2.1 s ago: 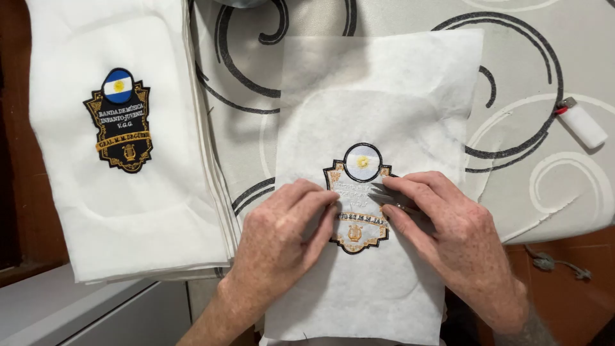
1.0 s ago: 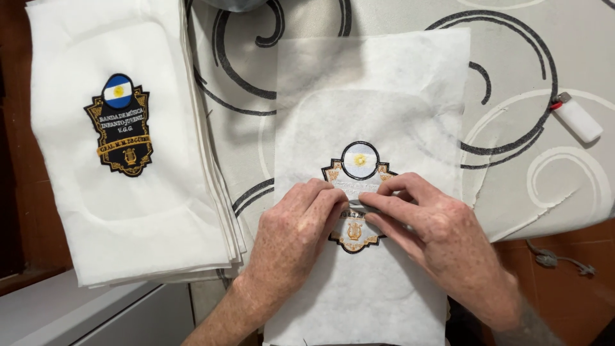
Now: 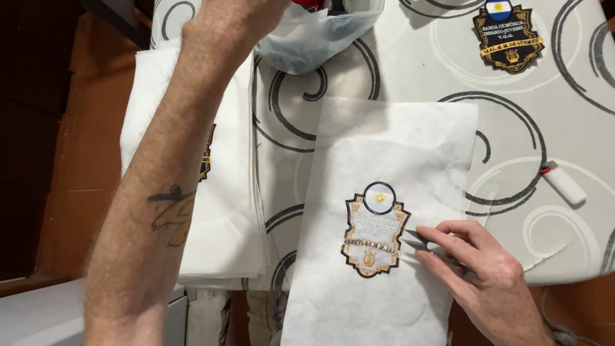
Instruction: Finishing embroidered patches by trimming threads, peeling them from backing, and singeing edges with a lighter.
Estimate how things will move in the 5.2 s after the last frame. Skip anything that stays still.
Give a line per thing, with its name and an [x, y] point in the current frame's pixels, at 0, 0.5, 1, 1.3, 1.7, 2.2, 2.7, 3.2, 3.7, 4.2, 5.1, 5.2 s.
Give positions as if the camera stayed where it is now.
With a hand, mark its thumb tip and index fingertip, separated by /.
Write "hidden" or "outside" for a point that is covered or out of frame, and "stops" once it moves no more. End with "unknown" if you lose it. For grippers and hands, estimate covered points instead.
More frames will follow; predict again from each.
white backing sheet with embroidered patch: [377, 229] [377, 229] [373, 220] [371, 218] [373, 219] [374, 217] [372, 219] [376, 224] [376, 224] [379, 215] stops
metal thread snips: [432, 250] [429, 247] [380, 254] [381, 252] [383, 252] [364, 245] [380, 240] [436, 257] [475, 258] [437, 247] [442, 248] [444, 245]
left hand: [324, 57]/[319, 46] [347, 155]/[350, 148] [337, 248]/[333, 242] [340, 249]/[341, 235] [346, 236]/[342, 233] [338, 235]/[335, 233] [338, 236]/[337, 236] [304, 50]/[297, 34] [361, 217]/[371, 179] [383, 245]/[382, 225] [402, 219]/[394, 221] [391, 220]/[397, 217]
right hand: [423, 260]/[417, 231] [423, 260]/[418, 231] [374, 265]/[369, 235] [375, 264]/[371, 232] [376, 264]/[371, 235] [356, 253]/[353, 228] [370, 249]/[367, 229] [425, 268]/[423, 238] [461, 268]/[464, 241] [423, 256]/[424, 226] [429, 257]/[428, 225] [429, 254]/[432, 227]

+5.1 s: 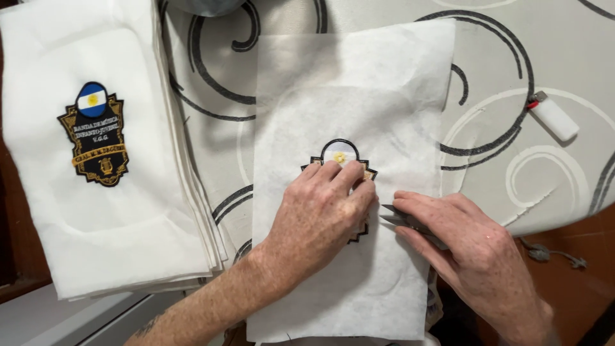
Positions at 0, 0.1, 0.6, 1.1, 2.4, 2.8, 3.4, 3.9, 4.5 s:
metal thread snips: [413, 223] [415, 220] [410, 199] [406, 197] [434, 206] [421, 204] [419, 199] [401, 188] [408, 193]
left hand: [368, 190]/[358, 194] [356, 192]/[362, 189] [365, 174]/[365, 181] [367, 178]/[366, 182] outside [350, 184]/[376, 174] [357, 183]/[357, 178] [362, 194]/[361, 177] [366, 179]/[364, 169]
right hand: [399, 235]/[396, 198] [399, 231]/[400, 200] [396, 208]/[395, 177] [393, 201]/[389, 178] [420, 218]/[418, 189] [406, 211]/[407, 180] [402, 206]/[403, 177] [387, 190]/[389, 164] [393, 196]/[395, 167]

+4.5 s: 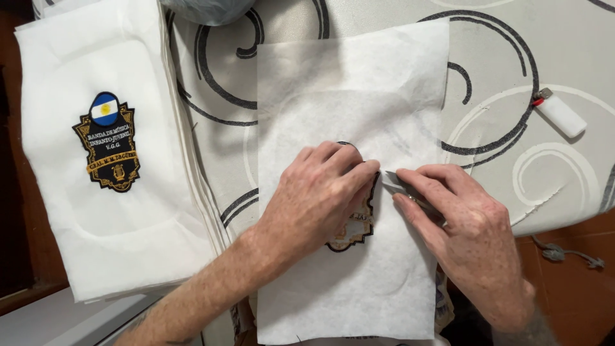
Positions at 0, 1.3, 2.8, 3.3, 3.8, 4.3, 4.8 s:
white backing sheet with embroidered patch: [346, 189] [362, 187] [332, 197] [335, 204] [335, 199] [338, 222] [341, 262]
metal thread snips: [413, 195] [419, 195] [420, 227] [601, 119] [563, 96] [574, 119] [574, 107]
left hand: [370, 182]/[368, 172] [381, 168]/[375, 168] [319, 258]/[288, 239] [350, 316]/[372, 277] [359, 301]/[375, 270] outside/[372, 313] [87, 205]/[99, 127]
right hand: [398, 198]/[399, 169] [413, 197]/[415, 167] [391, 236]/[392, 202] [573, 126]/[574, 132] [561, 112]/[568, 80] [528, 145]/[535, 101] [516, 154]/[524, 118]

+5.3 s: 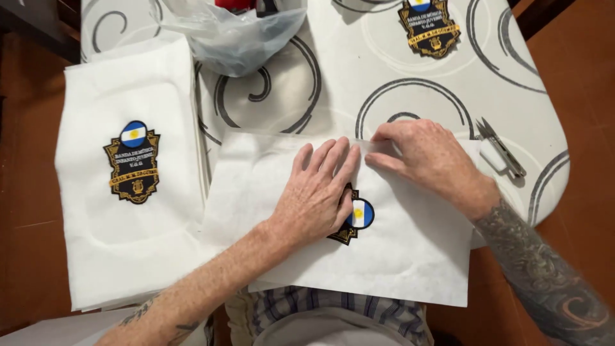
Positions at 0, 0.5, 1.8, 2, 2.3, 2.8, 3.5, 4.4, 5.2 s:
white backing sheet with embroidered patch: [338, 213] [341, 214] [335, 211] [334, 210] [331, 210] [330, 210] [329, 209] stops
torn piece of white backing: hidden hidden [436, 177] [430, 177] [424, 178] [423, 188] [421, 187] [418, 193] [423, 204]
left hand: [352, 193]/[355, 149] [351, 198]/[360, 139] [366, 207]/[355, 159] [363, 212]/[360, 170] [355, 216]/[355, 173] [358, 219]/[352, 175] [330, 236]/[319, 182] [356, 234]/[350, 181] [356, 237]/[358, 198]
right hand: [366, 161]/[377, 147] [363, 152]/[366, 146] [372, 199]/[369, 177] [377, 197]/[372, 179] [365, 195]/[366, 179] [376, 207]/[371, 185] [376, 210]/[366, 182] [377, 215]/[367, 193] [388, 223]/[376, 209]

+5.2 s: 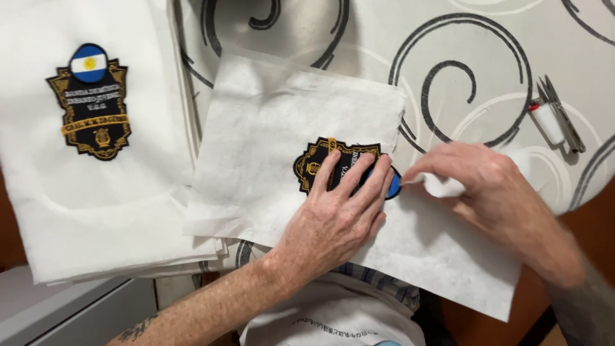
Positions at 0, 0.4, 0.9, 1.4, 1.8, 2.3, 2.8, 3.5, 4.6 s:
white backing sheet with embroidered patch: [348, 175] [353, 181] [357, 177] [356, 180] [360, 184] [358, 184] [360, 188] [362, 192] [366, 198]
torn piece of white backing: [471, 183] [474, 182] [441, 230] [462, 193] [456, 193] [452, 196] [448, 219] [452, 185] [443, 176]
left hand: [383, 215]/[392, 170] [392, 215]/[398, 169] [392, 210]/[412, 165] [386, 219]/[413, 178] [395, 220]/[412, 167] [397, 226]/[408, 167] [392, 234]/[410, 170] [390, 218]/[412, 171] [395, 207]/[400, 154]
right hand: [421, 200]/[409, 183] [422, 197]/[418, 168] [421, 207]/[415, 199] [424, 209]/[416, 185] [424, 198]/[418, 183] [423, 208]/[418, 184] [411, 221]/[417, 197] [433, 203]/[424, 165] [426, 189]/[418, 161]

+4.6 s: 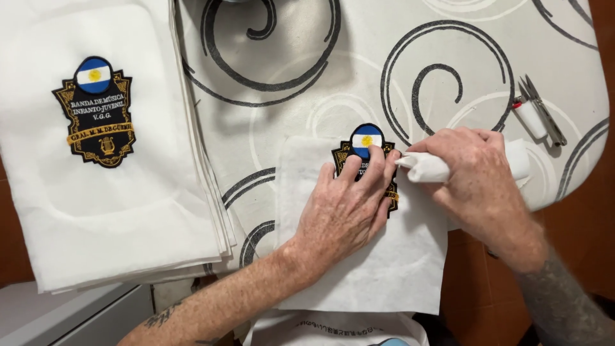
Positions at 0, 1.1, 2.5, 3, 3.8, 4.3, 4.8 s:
white backing sheet with embroidered patch: [362, 192] [360, 192] [364, 193] [364, 188] [361, 201] stops
torn piece of white backing: [434, 168] [434, 190] [436, 214] [435, 208] [436, 203] [434, 215] [437, 218]
left hand: [390, 199]/[393, 148] [377, 200]/[384, 182] [383, 215]/[394, 186] [381, 219]/[394, 186] [387, 227]/[391, 184] [390, 222]/[391, 180] [391, 227]/[388, 176]
right hand: [419, 181]/[411, 155] [413, 195]/[404, 180] [412, 217]/[409, 185] [409, 208]/[411, 197] [417, 209]/[409, 185] [408, 214]/[406, 192] [414, 218]/[410, 188]

